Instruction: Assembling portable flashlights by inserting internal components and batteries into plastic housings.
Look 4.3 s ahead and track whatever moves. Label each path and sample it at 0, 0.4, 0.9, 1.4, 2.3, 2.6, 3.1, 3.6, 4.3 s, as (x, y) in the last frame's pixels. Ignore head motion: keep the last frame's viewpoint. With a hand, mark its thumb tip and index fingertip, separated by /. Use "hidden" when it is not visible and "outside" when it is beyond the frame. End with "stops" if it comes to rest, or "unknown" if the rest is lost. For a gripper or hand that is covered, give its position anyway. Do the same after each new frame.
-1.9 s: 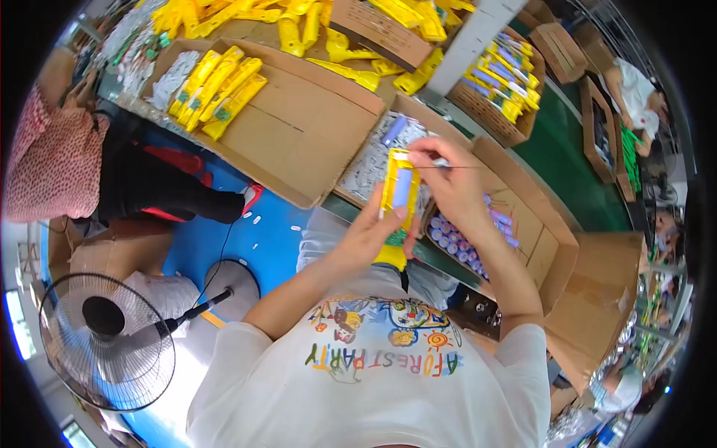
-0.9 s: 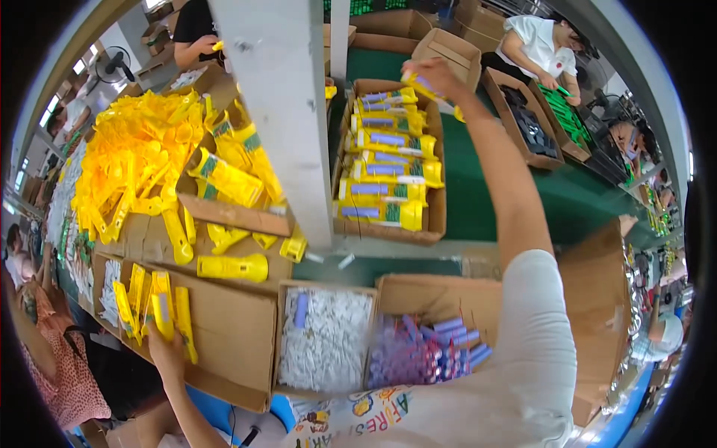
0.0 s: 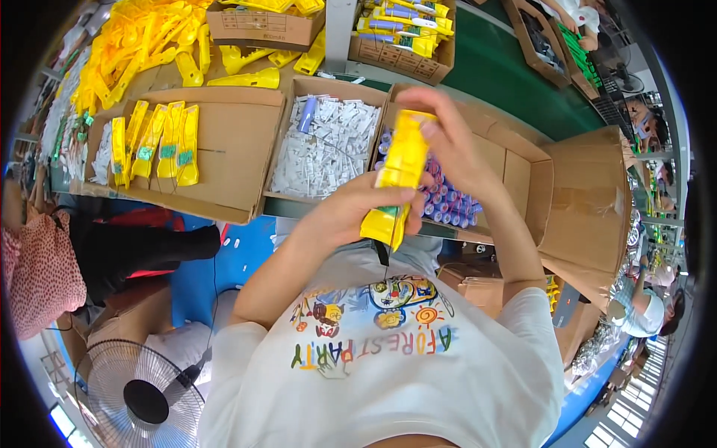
yellow flashlight housing: (400, 177) (359, 160) (368, 159) (364, 176) (324, 195) (337, 193) (252, 191) (309, 201) (403, 161)
purple battery: hidden hidden hidden hidden (350, 145) (332, 171) (240, 174) (306, 183) (412, 137)
left hand: (412, 194)/(428, 181) (375, 193)/(368, 147) (365, 172)/(375, 151) (375, 191)/(372, 166) (336, 202)/(329, 176) (350, 200)/(346, 167) (259, 198)/(257, 170) (311, 196)/(319, 187) (293, 192)/(305, 174)
right hand: (426, 123)/(408, 106) (385, 171)/(381, 171) (386, 162)/(394, 160) (403, 156)/(398, 139) (368, 140)/(349, 134) (356, 191)/(333, 178) (312, 144)/(305, 139) (318, 143)/(310, 139) (403, 95)/(394, 89)

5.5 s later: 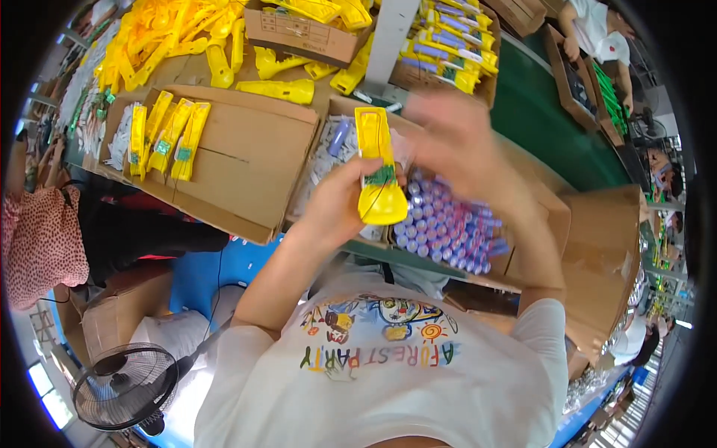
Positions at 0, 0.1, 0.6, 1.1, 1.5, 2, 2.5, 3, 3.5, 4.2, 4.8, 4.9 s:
yellow flashlight housing: (378, 165) (375, 166) (389, 194) (380, 210) (398, 213) (320, 205) (316, 214) (350, 222) (361, 224) (513, 50) (462, 11) hidden
yellow flashlight housing: (169, 134) (169, 134) (169, 134) (169, 134) (169, 134) (169, 134) (169, 134) (169, 134) (169, 134) (170, 136) (212, 143) (302, 144)
purple battery: hidden hidden hidden (445, 179) (415, 221) (313, 188) (306, 197) (347, 211) (363, 212) (517, 36) hidden hidden
left hand: (373, 164)/(391, 152) (384, 170)/(399, 156) (390, 213)/(394, 178) (393, 233)/(391, 203) (409, 243)/(407, 206) (337, 221)/(327, 186) (316, 210)/(323, 205) (355, 227)/(357, 206) (372, 236)/(377, 212) (169, 155)/(156, 140) (225, 154)/(221, 142) (292, 153)/(311, 138)
right hand: (424, 151)/(401, 137) (424, 208)/(402, 203) (405, 203)/(405, 202) (449, 180)/(447, 169) (410, 221)/(418, 190) (339, 165)/(339, 143) (372, 175)/(366, 168) (365, 175)/(373, 170) (379, 166)/(392, 156) (513, 7)/(509, 11) (471, 19)/(468, 9) (445, 71)/(439, 53)

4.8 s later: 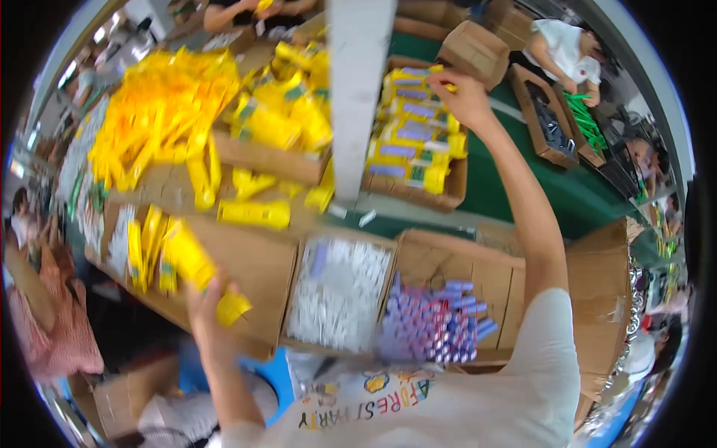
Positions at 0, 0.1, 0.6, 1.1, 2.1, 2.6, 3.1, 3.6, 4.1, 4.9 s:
yellow flashlight housing: (202, 269) (281, 273) (364, 324) (356, 327) (277, 335) (286, 342) (323, 337) (422, 294) (450, 60) hidden
yellow flashlight housing: (168, 272) (168, 272) (168, 272) (168, 272) (168, 272) (168, 272) (168, 272) (168, 272) (173, 254) (283, 261)
purple battery: hidden hidden hidden hidden (266, 315) (275, 323) (325, 319) (432, 273) hidden hidden
left hand: (215, 279)/(210, 265) (273, 284)/(290, 261) (366, 330)/(368, 295) (368, 339)/(361, 309) (278, 335)/(282, 310) (283, 341)/(290, 316) (331, 339)/(327, 311) (282, 298)/(281, 272) (177, 269)/(160, 252) (272, 271)/(286, 251)
right hand: (432, 91)/(428, 81) (409, 175)/(400, 157) (378, 328)/(376, 326) (399, 298)/(397, 269) (340, 282)/(333, 276) (336, 296)/(326, 289) (329, 307)/(328, 294) (426, 236)/(418, 226) (421, 41)/(423, 39) (359, 259)/(343, 225)

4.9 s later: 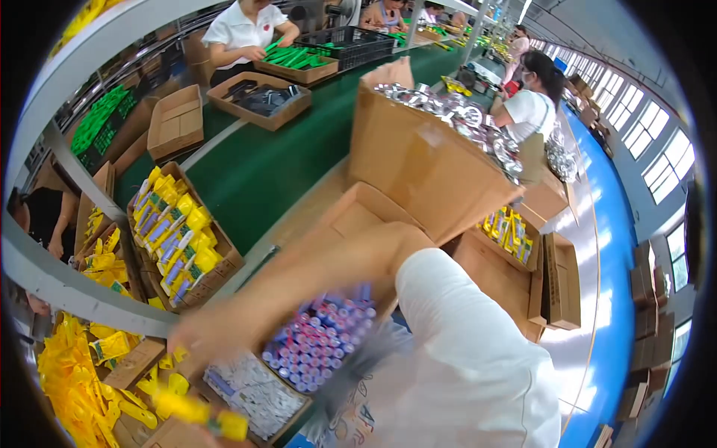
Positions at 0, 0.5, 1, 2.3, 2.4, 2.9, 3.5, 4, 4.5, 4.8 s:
yellow flashlight housing: (199, 412) (273, 389) (264, 388) (289, 398) (289, 397) (291, 396) outside (270, 445) (279, 430) (291, 417)
purple battery: hidden hidden hidden (277, 318) (277, 317) (289, 382) (235, 441) (261, 427) (276, 406) (289, 400)
small white plastic piece: hidden hidden hidden hidden hidden hidden hidden (247, 390) (246, 405) (253, 395)
left hand: (202, 423)/(197, 405) (267, 389)/(241, 371) (283, 385)/(265, 371) (306, 392)/(288, 376) (306, 391)/(288, 376) (308, 389)/(275, 375) (259, 436)/(244, 428) (280, 439)/(259, 419) (292, 413)/(270, 404) (286, 426)/(270, 409)
right hand: (216, 371)/(190, 362) (266, 390)/(268, 382) (282, 343)/(278, 339) (286, 312)/(278, 304) (286, 312)/(278, 304) (292, 383)/(306, 380) (260, 396)/(257, 390) (249, 388)/(244, 387) (244, 398)/(237, 388) (248, 376)/(243, 377)

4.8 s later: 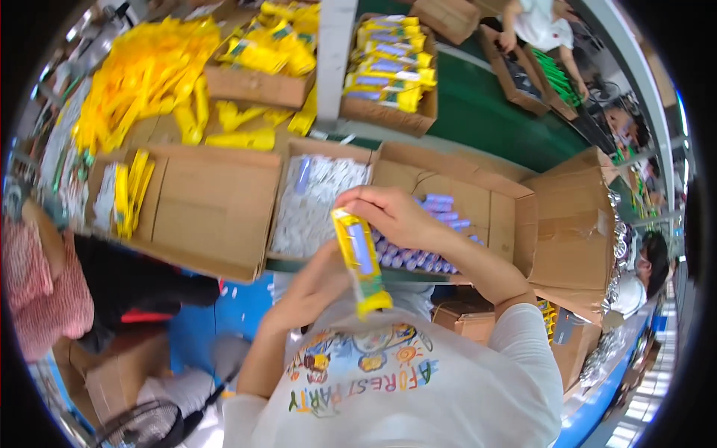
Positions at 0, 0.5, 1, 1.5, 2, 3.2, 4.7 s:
yellow flashlight housing: (361, 260) (403, 61) hidden hidden hidden hidden hidden
yellow flashlight housing: hidden (162, 188) (210, 224) (334, 244) (353, 229) (315, 213) (318, 207)
yellow flashlight housing: hidden hidden hidden hidden hidden (443, 63) (520, 138)
purple battery: (360, 249) (407, 58) hidden hidden hidden hidden hidden
left hand: (329, 261)/(334, 237) (171, 210)/(150, 194) (202, 196)/(213, 185) (328, 245)/(336, 219) (358, 240)/(356, 213) (316, 224)/(320, 193) (316, 215)/(323, 187)
right hand: (364, 197)/(353, 194) (385, 42)/(385, 42) (337, 171)/(330, 162) (368, 253)/(360, 250) (388, 226)/(385, 219) (466, 77)/(465, 75) (434, 69)/(417, 75)

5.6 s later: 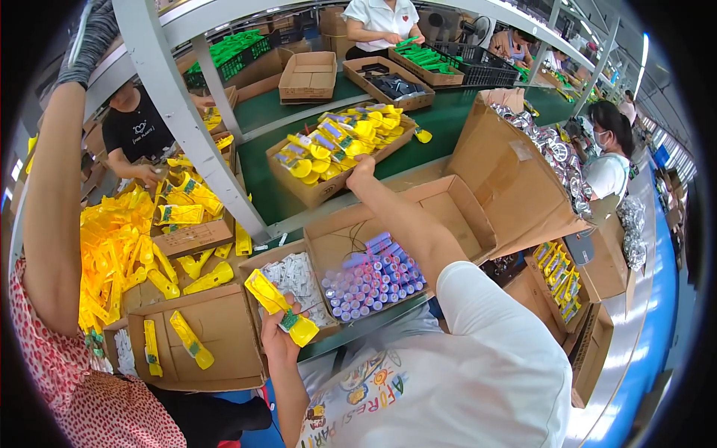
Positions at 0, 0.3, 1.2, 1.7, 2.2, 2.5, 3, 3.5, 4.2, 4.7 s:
yellow flashlight housing: (280, 307) (280, 307) (279, 307) (284, 312) (280, 322) (280, 326) (286, 293) (315, 312) (343, 300) (291, 334)
cardboard tray of assembled flashlights: (342, 151) (376, 143) (425, 128) (419, 120) stops
purple battery: hidden hidden hidden hidden hidden hidden hidden hidden (354, 285) (274, 325)
left hand: (280, 313)/(274, 287) (281, 313)/(274, 288) (276, 313)/(275, 289) (275, 318)/(279, 298) (266, 329)/(270, 314) (266, 329)/(271, 312) (300, 298)/(281, 278) (323, 321)/(308, 300) (359, 313)/(334, 285) (293, 326)/(292, 314)
right hand: (357, 156)/(357, 160) (387, 151)/(386, 155) (440, 127)/(435, 129) (417, 85)/(415, 82) (410, 92)/(411, 94) (377, 84)/(378, 84) (343, 189)/(336, 189) (337, 324)/(336, 318) (354, 288)/(360, 280) (302, 297)/(304, 292)

